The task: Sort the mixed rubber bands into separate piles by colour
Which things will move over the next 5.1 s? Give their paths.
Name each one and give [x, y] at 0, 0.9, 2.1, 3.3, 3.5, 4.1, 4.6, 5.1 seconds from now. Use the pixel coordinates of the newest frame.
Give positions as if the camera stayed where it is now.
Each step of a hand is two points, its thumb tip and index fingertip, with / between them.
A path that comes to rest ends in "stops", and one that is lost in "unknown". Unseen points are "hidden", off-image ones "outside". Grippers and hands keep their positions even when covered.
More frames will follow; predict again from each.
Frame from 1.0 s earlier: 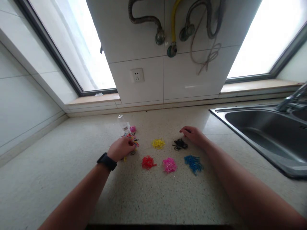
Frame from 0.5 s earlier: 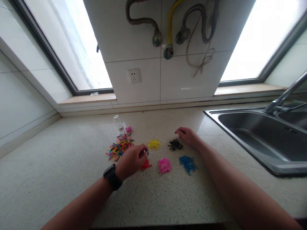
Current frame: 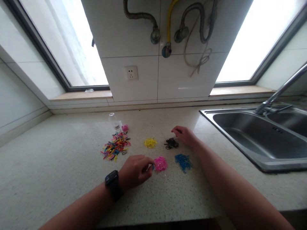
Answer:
blue rubber band: [153, 167] [156, 163] [157, 159] hidden hidden hidden hidden hidden
left hand: [150, 167]/[154, 167] [153, 166]/[153, 165] [153, 164]/[153, 157] [148, 162]/[152, 161] [148, 163]/[152, 162] [147, 161]/[150, 161] [119, 141]/[117, 140] [119, 142]/[117, 141]
right hand: [174, 131]/[172, 133] [159, 160]/[159, 160] [160, 159]/[160, 156] [180, 136]/[182, 139] [179, 132]/[179, 134] [177, 132]/[177, 132] stops

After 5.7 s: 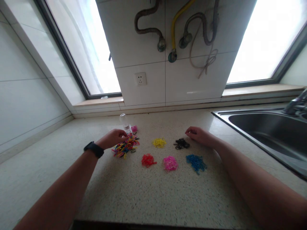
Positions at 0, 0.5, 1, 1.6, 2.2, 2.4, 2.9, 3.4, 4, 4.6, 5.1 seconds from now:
red rubber band: hidden [131, 138] [145, 140] [165, 156] [167, 157] [166, 156] [165, 155] stops
left hand: [129, 138]/[126, 140] [131, 140]/[128, 142] [146, 142]/[144, 145] [166, 157]/[163, 160] [167, 158]/[165, 162] [168, 161]/[165, 158] [164, 158]/[162, 158] [164, 158]/[162, 158] [163, 159]/[161, 155] [163, 158]/[161, 157] [160, 158]/[161, 157]
right hand: [186, 135]/[186, 135] [186, 135]/[186, 135] [186, 135]/[186, 135] [171, 147]/[169, 146] [168, 158]/[168, 157] [168, 156]/[168, 154] [168, 157]/[168, 155] [168, 155]/[169, 154] [167, 155]/[168, 155] [166, 155]/[167, 155] [167, 152]/[168, 156]

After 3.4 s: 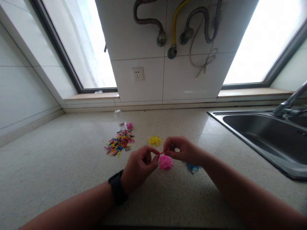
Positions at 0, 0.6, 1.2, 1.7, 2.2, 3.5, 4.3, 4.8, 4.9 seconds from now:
red rubber band: [161, 153] [161, 152] [160, 153] [159, 153] [145, 155] hidden hidden hidden hidden
pink rubber band: hidden hidden hidden hidden hidden hidden [135, 140] [142, 143] [147, 146]
left hand: [159, 157]/[158, 156] [159, 158]/[157, 154] [159, 157]/[157, 155] [156, 157]/[156, 156] [143, 155]/[144, 156] [132, 142]/[130, 140] [133, 142]/[132, 140] [141, 143]/[140, 142] [147, 146]/[146, 145]

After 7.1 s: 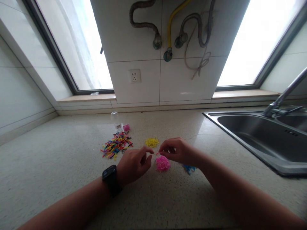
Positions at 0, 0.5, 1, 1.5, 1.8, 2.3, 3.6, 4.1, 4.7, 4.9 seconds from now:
pink rubber band: [157, 154] [160, 155] [161, 157] [163, 158] hidden hidden hidden hidden hidden hidden
left hand: [150, 158]/[153, 154] [149, 158]/[152, 157] [149, 159]/[152, 158] [149, 159]/[152, 158] [149, 158]/[152, 158] [149, 159]/[152, 158] [121, 139]/[118, 140] [116, 144]/[117, 143] [120, 140]/[118, 141] [121, 138]/[118, 141]
right hand: [161, 154]/[160, 154] [161, 153]/[159, 154] [164, 155]/[162, 157] [167, 158]/[164, 160] [165, 157]/[164, 159] [165, 155]/[163, 157] [167, 147]/[163, 148] stops

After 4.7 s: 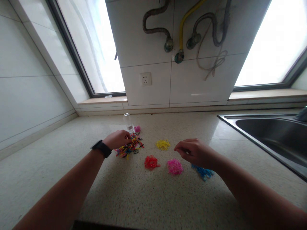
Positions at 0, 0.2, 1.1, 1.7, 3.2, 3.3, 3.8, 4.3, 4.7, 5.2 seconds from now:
yellow rubber band: hidden hidden hidden [132, 136] [167, 158] [167, 156] [170, 150] [170, 142] hidden hidden
left hand: [132, 141]/[130, 142] [133, 139]/[130, 142] [130, 137]/[127, 141] [132, 135]/[130, 139] [165, 157]/[164, 161] [165, 158]/[164, 159] [156, 154]/[158, 156] [152, 149]/[153, 151] [150, 147]/[150, 149] [121, 135]/[126, 139]
right hand: [179, 151]/[176, 152] [179, 151]/[176, 153] [180, 153]/[176, 155] [180, 153]/[176, 154] [172, 158]/[170, 158] [172, 159]/[170, 158] [174, 153]/[172, 152] [173, 141]/[174, 143] [185, 134]/[183, 136] [191, 133]/[188, 136]

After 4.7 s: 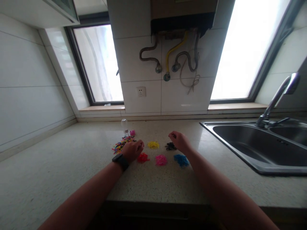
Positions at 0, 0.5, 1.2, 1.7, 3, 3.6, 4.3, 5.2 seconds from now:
yellow rubber band: hidden hidden hidden hidden [133, 136] [155, 143] [157, 142] [157, 145]
left hand: [142, 145]/[142, 148] [120, 135]/[123, 140] [125, 139]/[126, 138] [127, 140]/[128, 139] [133, 136]/[133, 135] [153, 145]/[153, 143] [156, 143]/[155, 140] [156, 147]/[157, 142]
right hand: [170, 135]/[169, 137] [175, 135]/[174, 137] [173, 136]/[172, 139] [170, 139]/[170, 142] [167, 141]/[167, 143] [159, 146]/[157, 146] [161, 144]/[159, 141] [159, 146]/[159, 146]

